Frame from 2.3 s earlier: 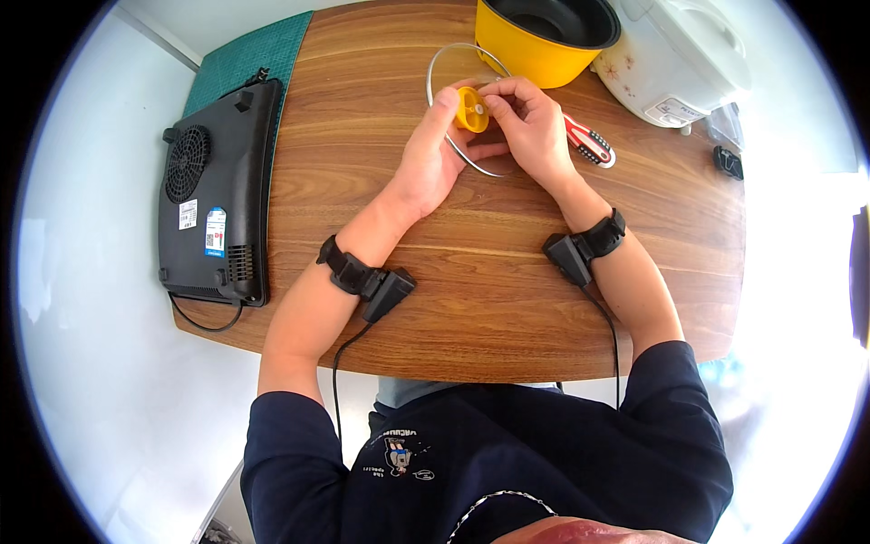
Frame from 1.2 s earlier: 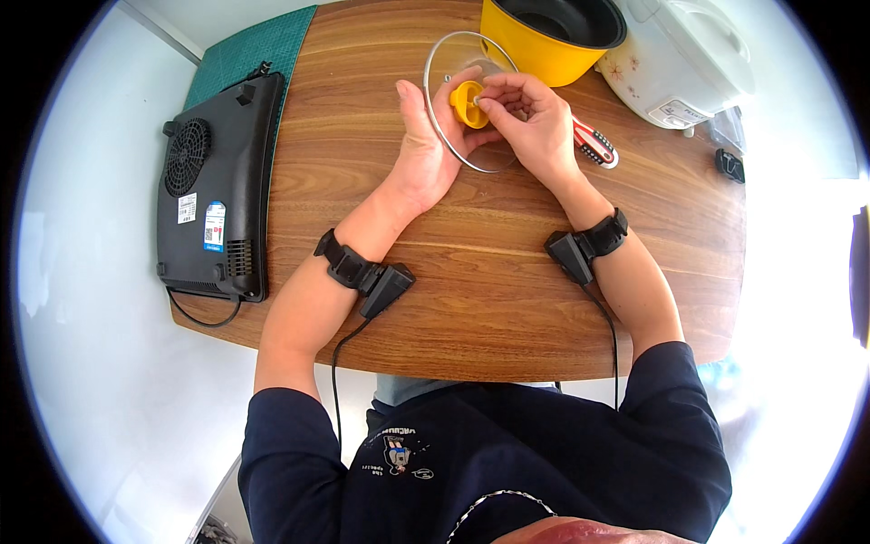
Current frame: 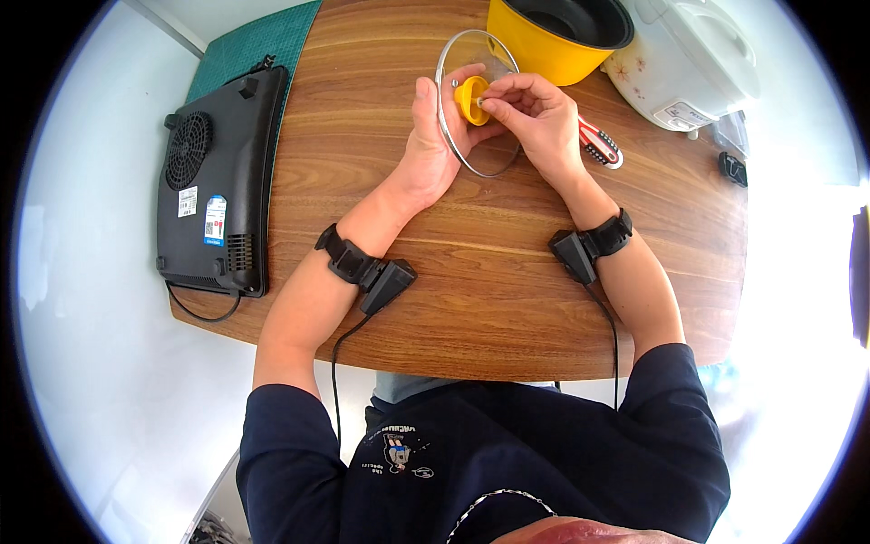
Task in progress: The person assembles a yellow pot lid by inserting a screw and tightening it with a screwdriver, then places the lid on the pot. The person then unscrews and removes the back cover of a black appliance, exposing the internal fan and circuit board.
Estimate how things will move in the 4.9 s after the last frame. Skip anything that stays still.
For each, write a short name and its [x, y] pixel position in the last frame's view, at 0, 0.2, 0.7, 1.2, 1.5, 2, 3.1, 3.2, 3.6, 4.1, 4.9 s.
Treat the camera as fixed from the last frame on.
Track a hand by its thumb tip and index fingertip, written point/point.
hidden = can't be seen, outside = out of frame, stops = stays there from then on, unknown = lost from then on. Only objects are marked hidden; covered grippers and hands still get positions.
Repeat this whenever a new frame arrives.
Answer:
left hand: [406, 72]/[492, 68] [405, 72]/[493, 70] [401, 73]/[485, 75] [400, 76]/[487, 77] [397, 78]/[486, 79] [398, 80]/[492, 85] [396, 79]/[486, 84] [397, 80]/[487, 85] [392, 82]/[493, 87] [427, 81]/[486, 85] [403, 79]/[480, 77]

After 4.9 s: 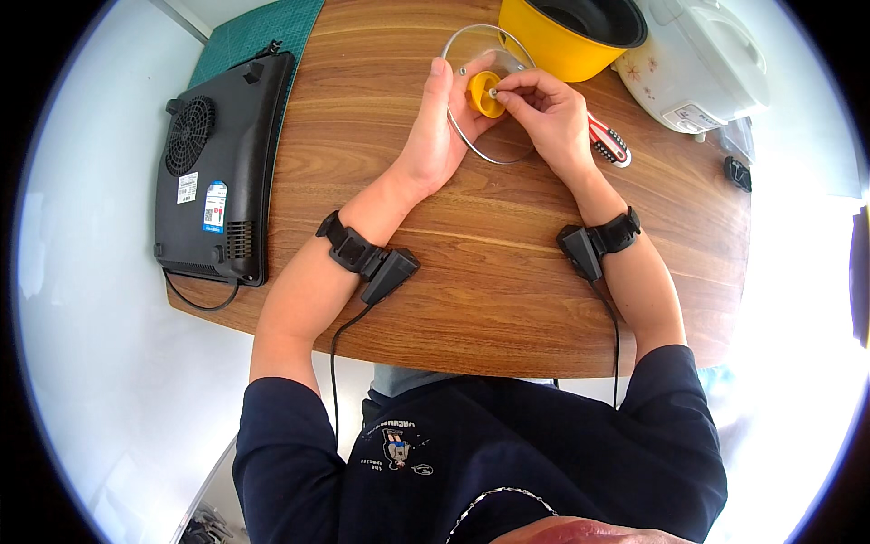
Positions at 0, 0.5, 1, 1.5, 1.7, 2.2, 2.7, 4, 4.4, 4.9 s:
left hand: [425, 58]/[502, 62] [459, 69]/[481, 51] [469, 82]/[483, 49] [473, 86]/[490, 49] [468, 87]/[487, 50] [475, 95]/[486, 49] [481, 102]/[492, 49] [480, 101]/[506, 56] [460, 83]/[496, 50] [441, 77]/[477, 47]
right hand: [501, 95]/[499, 85] [499, 97]/[497, 88] [498, 98]/[496, 90] [498, 96]/[500, 90] [497, 99]/[498, 91] [501, 100]/[499, 89] [502, 100]/[504, 91] [502, 101]/[509, 95] [530, 77]/[529, 71] [587, 112]/[595, 99]

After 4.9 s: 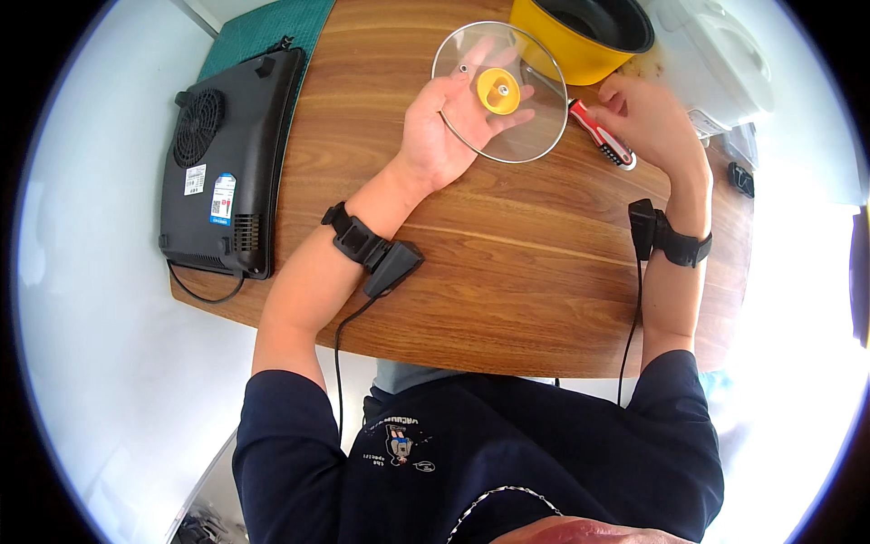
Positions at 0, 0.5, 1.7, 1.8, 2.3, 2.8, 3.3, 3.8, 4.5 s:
glass pot lid with yellow knob: [499, 91] [507, 93] [504, 105] stops
small metal screw: [503, 90] [512, 91] [508, 103] stops
stars-and-stripes screwdriver: [591, 126] [629, 99] [598, 112] [599, 111] [593, 114] [596, 110] [597, 115] [597, 102] [599, 104]
right hand: [599, 111]/[606, 99] [648, 114]/[645, 91] [620, 123]/[626, 102] [624, 121]/[629, 102] [619, 126]/[623, 103] [615, 118]/[626, 87] [627, 116]/[629, 80] [628, 92]/[632, 58] [628, 96]/[644, 61]

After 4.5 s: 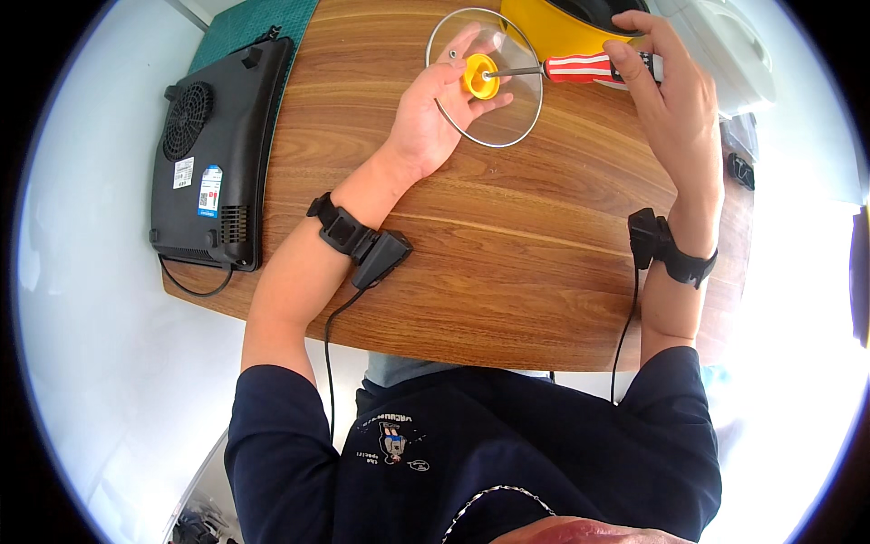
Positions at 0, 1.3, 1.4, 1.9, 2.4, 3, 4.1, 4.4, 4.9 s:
stars-and-stripes screwdriver: [578, 68] [571, 67] [573, 63] [568, 65] [566, 67] [565, 69] [560, 67] [562, 73] [562, 63]
left hand: [461, 59]/[482, 31] [452, 55]/[481, 42] [456, 53]/[485, 42] [450, 54]/[477, 40] [454, 58]/[473, 38] stops
right hand: [612, 60]/[627, 22] [592, 53]/[607, 26] [599, 64]/[621, 19] [598, 70]/[619, 30] [601, 71]/[614, 34] [600, 67]/[616, 39] [595, 58]/[613, 28] [596, 73]/[612, 38] [605, 60]/[620, 43]

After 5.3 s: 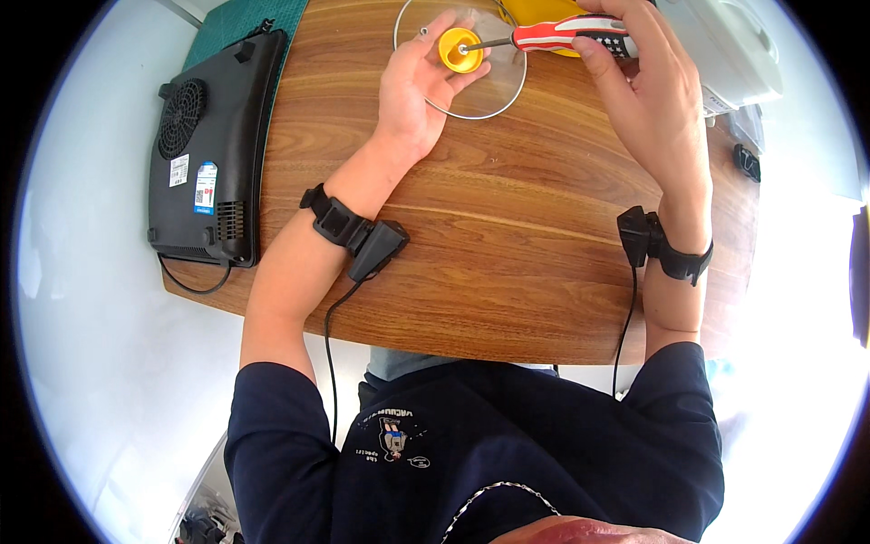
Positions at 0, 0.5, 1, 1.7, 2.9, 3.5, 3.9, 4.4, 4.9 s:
right hand: [585, 33]/[604, 5] [588, 27]/outside [572, 32]/[623, 26] [572, 70]/[566, 15] [565, 67]/[562, 15] [570, 38]/outside [574, 48]/outside [572, 47]/outside [563, 44]/outside

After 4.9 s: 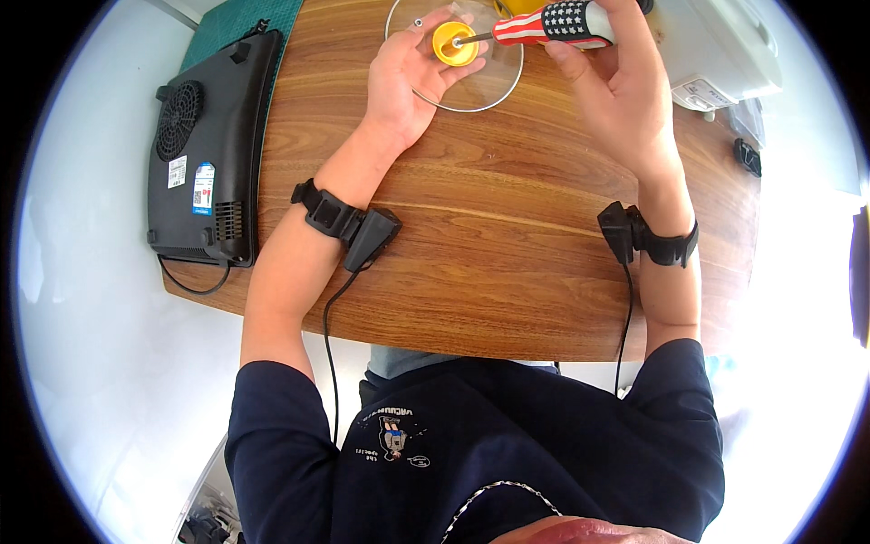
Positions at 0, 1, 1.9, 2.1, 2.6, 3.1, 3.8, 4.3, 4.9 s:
glass pot lid with yellow knob: [454, 44] [455, 45] [459, 45] [457, 45] [454, 46] [460, 47] [463, 58] outside hidden
small metal screw: [457, 42] [457, 43] [460, 44] [460, 43] [456, 44] [461, 46] [464, 57] outside hidden
stars-and-stripes screwdriver: [531, 27] [534, 25] [545, 23] [542, 23] [538, 19] [545, 29] [581, 29] hidden hidden
left hand: [417, 26]/[450, 15] [419, 24]/[454, 16] [426, 24]/[456, 15] [425, 23]/[456, 15] [423, 23]/[453, 14] [427, 26]/[459, 18] [427, 34]/[464, 26] outside unknown
right hand: [552, 34]/outside [554, 34]/outside [570, 21]/outside [572, 27]/outside [561, 15]/outside [566, 25]/outside [622, 22]/outside unknown

